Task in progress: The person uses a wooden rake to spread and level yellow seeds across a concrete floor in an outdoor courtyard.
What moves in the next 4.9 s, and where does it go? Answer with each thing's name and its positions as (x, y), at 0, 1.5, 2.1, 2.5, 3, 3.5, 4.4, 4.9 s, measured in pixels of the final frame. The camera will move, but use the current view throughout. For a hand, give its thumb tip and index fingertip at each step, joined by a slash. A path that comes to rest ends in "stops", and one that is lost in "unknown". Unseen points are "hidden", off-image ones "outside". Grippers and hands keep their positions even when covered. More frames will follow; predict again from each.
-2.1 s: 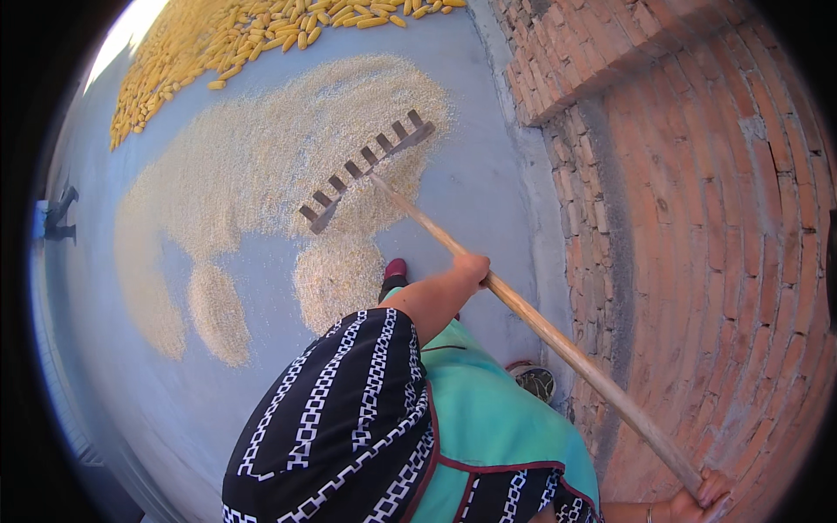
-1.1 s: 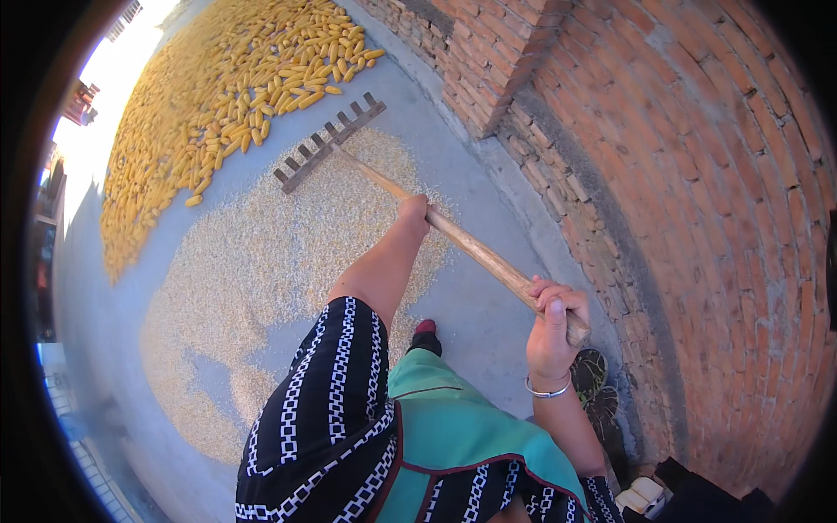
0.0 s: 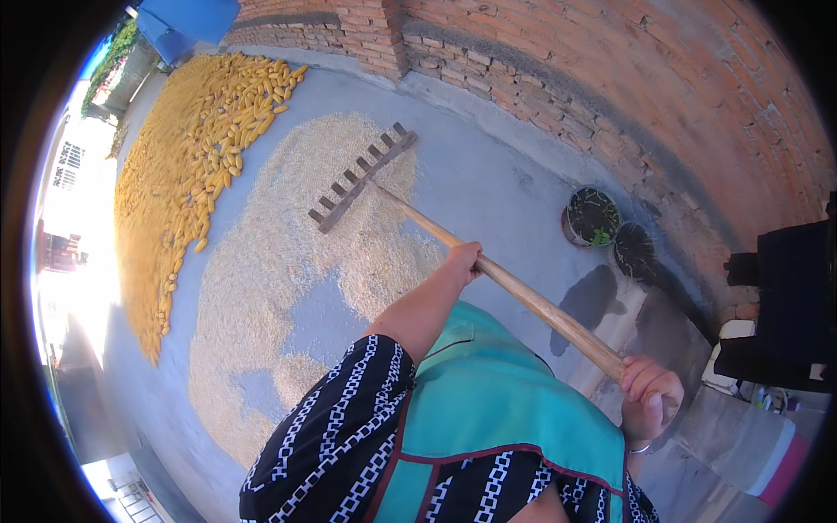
wooden rake: (441, 234) (376, 489) (345, 413) (359, 409) (353, 489) (327, 521) (361, 502) (415, 336)
left hand: (480, 246)/(478, 250) (439, 446)/(437, 443) (410, 371)/(409, 368) (414, 374)/(414, 373) (404, 446)/(405, 443) (382, 483)/(381, 479) (404, 428)/(404, 428) (434, 303)/(433, 303)
right hand: (656, 396)/(647, 399) outside outside outside outside outside outside (730, 418)/(720, 421)

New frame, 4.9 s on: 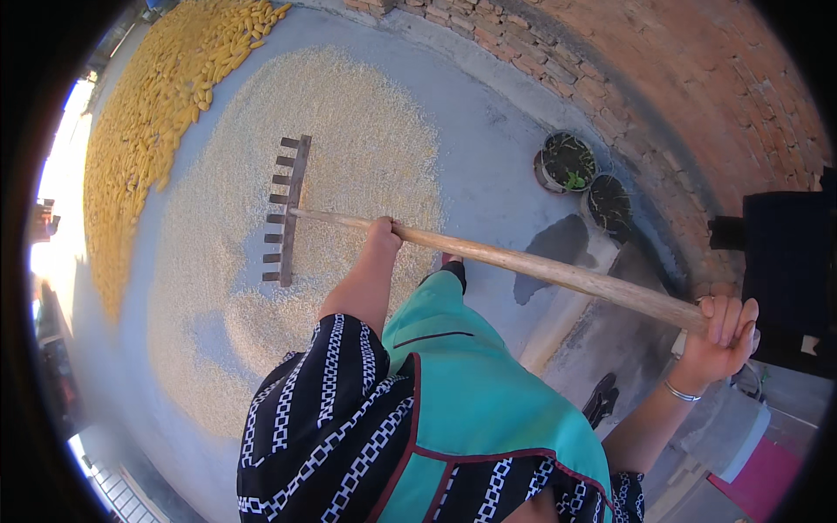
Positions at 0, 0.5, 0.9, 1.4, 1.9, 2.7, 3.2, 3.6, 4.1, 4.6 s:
wooden rake: (360, 224) (454, 105) (537, 76) (574, 91) (435, 23) (477, 59) (547, 134) (528, 201) (497, 310) (469, 412)
left hand: (391, 218)/(390, 219) (454, 147)/(449, 151) (536, 106)/(531, 111) (592, 107)/(589, 114) (436, 68)/(435, 72) (485, 98)/(483, 104) (542, 160)/(538, 164) (536, 218)/(533, 222) (513, 299)/(509, 300) (483, 376)/(478, 372)
right hand: (756, 326)/(741, 335) (741, 90)/(742, 103) (759, 58)/(764, 70) unknown

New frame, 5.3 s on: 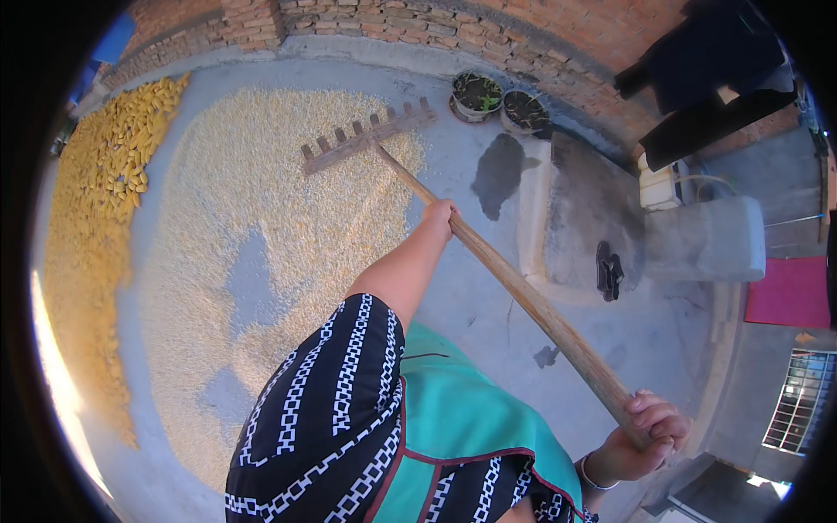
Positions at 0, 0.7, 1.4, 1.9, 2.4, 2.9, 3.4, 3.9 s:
wooden rake: (421, 191) (342, 401) outside outside outside outside (205, 492) (173, 438)
left hand: (453, 208)/(451, 208) (391, 326)/(391, 326) (362, 464)/(361, 462) outside outside outside (253, 428)/(254, 433) (213, 389)/(215, 393)
right hand: (675, 444)/(660, 430) outside outside unknown

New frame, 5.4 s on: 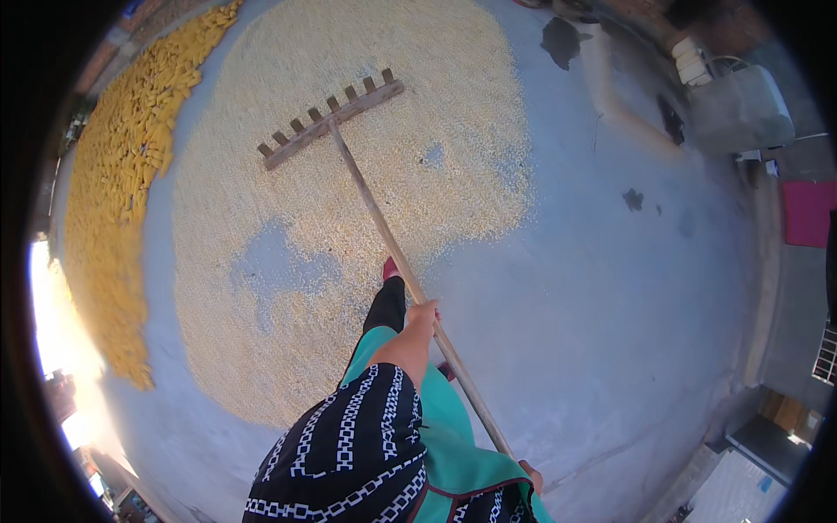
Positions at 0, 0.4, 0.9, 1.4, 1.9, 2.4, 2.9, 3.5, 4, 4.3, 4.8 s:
wooden rake: (396, 254) (352, 135) (332, 132) (372, 261) (393, 351) (241, 263) (236, 299) (355, 432) (370, 368) (358, 229) (380, 261)
left hand: (437, 300)/(433, 305) (389, 174)/(388, 179) (373, 178)/(370, 185) (428, 321)/(429, 328) (455, 413)/(452, 415) (309, 301)/(311, 308) (295, 329)/(298, 331) (403, 432)/(402, 434) (412, 393)/(410, 395) (401, 265)/(401, 274) (410, 304)/(407, 306)
right hand: (510, 469)/(519, 472) (424, 285)/(440, 287) (385, 256)/(404, 256) (459, 428)/(475, 425) outside (327, 400)/(342, 399) (323, 434)/(339, 431) outside outside (407, 379)/(424, 379) (407, 422)/(420, 420)

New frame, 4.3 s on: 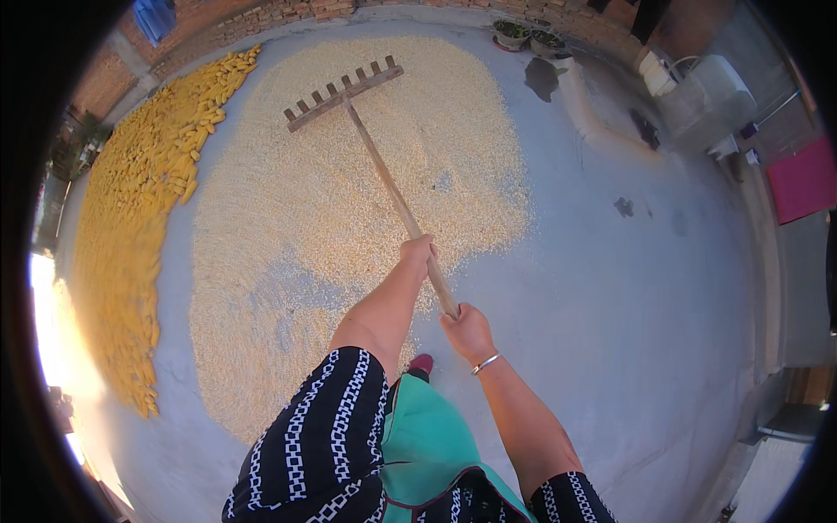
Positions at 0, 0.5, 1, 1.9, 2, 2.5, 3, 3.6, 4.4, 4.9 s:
wooden rake: (398, 199) (413, 231) (438, 385) (418, 512) (400, 514) (279, 512) (284, 517) (418, 517) (583, 392) (665, 298)
left hand: (429, 241)/(429, 248) (436, 278)/(434, 283) (456, 413)/(446, 405) (445, 514)/(442, 516) (430, 508)/(427, 510) (311, 490)/(312, 496) (315, 495)/(314, 497) (445, 478)/(446, 477) (584, 370)/(582, 370) (667, 297)/(665, 300)
right hand: (444, 321)/(458, 325) (444, 371)/(456, 374) outside outside outside outside outside outside (796, 413)/(793, 406) (825, 343)/(822, 339)

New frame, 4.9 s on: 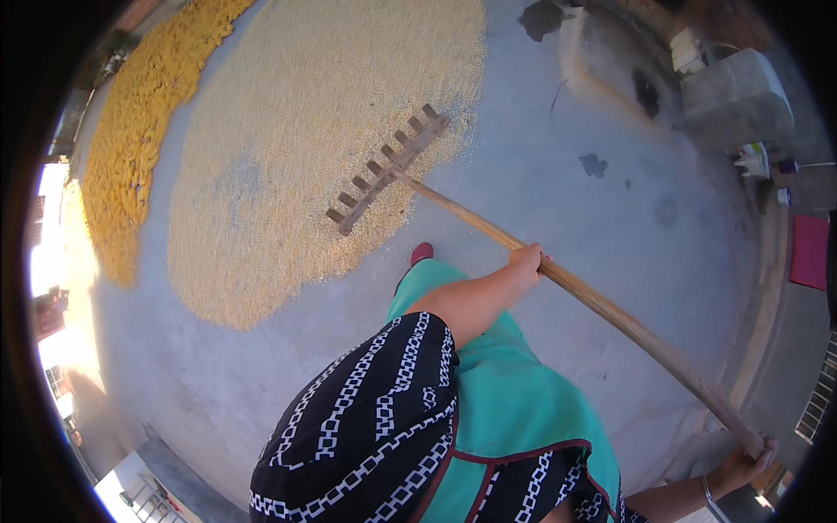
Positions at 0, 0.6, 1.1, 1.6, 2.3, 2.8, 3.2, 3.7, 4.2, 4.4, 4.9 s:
wooden rake: (502, 237) (421, 53) (357, 129) (280, 298) (216, 405) (206, 455) (201, 469) (186, 444) (170, 394) (166, 392) (148, 390)
left hand: (539, 248)/(537, 251) (456, 95)/(455, 98) (421, 142)/(421, 147) (365, 267)/(367, 266) (282, 376)/(284, 374) (257, 433)/(258, 431) (254, 445)/(255, 441) (243, 429)/(246, 424) (216, 396)/(218, 395) (213, 393)/(215, 392) (190, 390)/(191, 388)
right hand: (768, 455)/(769, 443) (693, 202)/(692, 227) (420, 394)/(431, 403) outside (213, 522)/(216, 522) outside outside outside (156, 453)/(156, 454) (146, 455)/(147, 455) (113, 432)/(116, 431)

